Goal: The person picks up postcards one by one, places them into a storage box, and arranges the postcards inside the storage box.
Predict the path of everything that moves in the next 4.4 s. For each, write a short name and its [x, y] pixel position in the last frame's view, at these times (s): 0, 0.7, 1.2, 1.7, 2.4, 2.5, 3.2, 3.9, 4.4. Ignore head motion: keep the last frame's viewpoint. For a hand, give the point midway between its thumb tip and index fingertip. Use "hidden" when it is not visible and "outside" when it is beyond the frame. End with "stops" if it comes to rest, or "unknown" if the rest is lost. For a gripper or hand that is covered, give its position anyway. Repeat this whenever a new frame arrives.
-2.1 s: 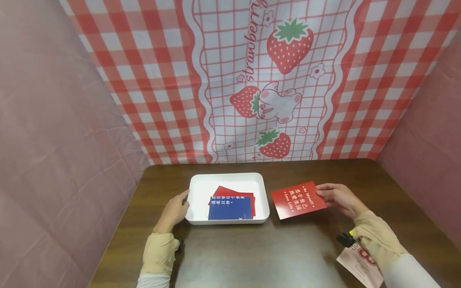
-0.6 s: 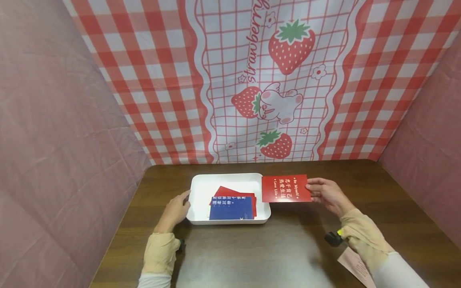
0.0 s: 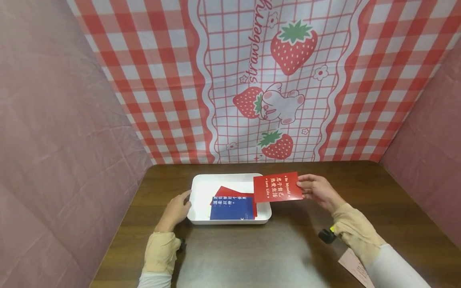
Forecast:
red postcard with white lettering: [278, 188] [262, 188] [253, 195] [242, 203] [237, 206] stops
right hand: [300, 181] [284, 182] [275, 187] [266, 196] [272, 197] [274, 197] [286, 197] [299, 201] [306, 204]

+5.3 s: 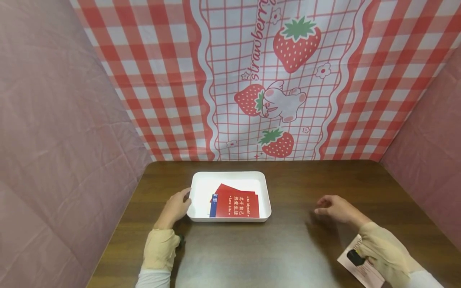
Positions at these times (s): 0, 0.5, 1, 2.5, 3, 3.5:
right hand: [319, 208] [329, 213] [337, 217] [356, 232] [360, 237] [360, 240]

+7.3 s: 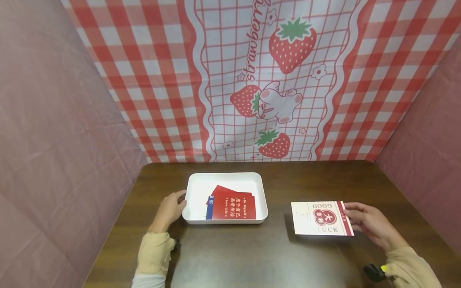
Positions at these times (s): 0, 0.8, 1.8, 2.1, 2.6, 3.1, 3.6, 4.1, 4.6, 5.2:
cream GOOD LUCK postcard: [322, 218] [311, 207] [299, 198] [293, 193] [283, 191] [273, 192] [260, 194] [247, 198] [240, 203] [233, 206]
right hand: [345, 207] [336, 198] [323, 187] [317, 184] [307, 182] [297, 184] [283, 184] [270, 187] [261, 192] [260, 196]

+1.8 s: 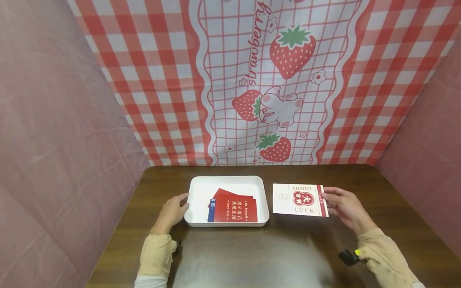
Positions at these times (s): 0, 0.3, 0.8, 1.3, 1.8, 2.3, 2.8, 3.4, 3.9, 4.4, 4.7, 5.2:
cream GOOD LUCK postcard: [300, 200] [293, 196] [284, 193] [274, 195] [261, 196] [248, 200] [241, 205] [234, 208] [230, 210] stops
right hand: [323, 190] [317, 186] [308, 184] [298, 186] [284, 187] [271, 190] [262, 194] [262, 198] [263, 196] [267, 196] [271, 195] [275, 187]

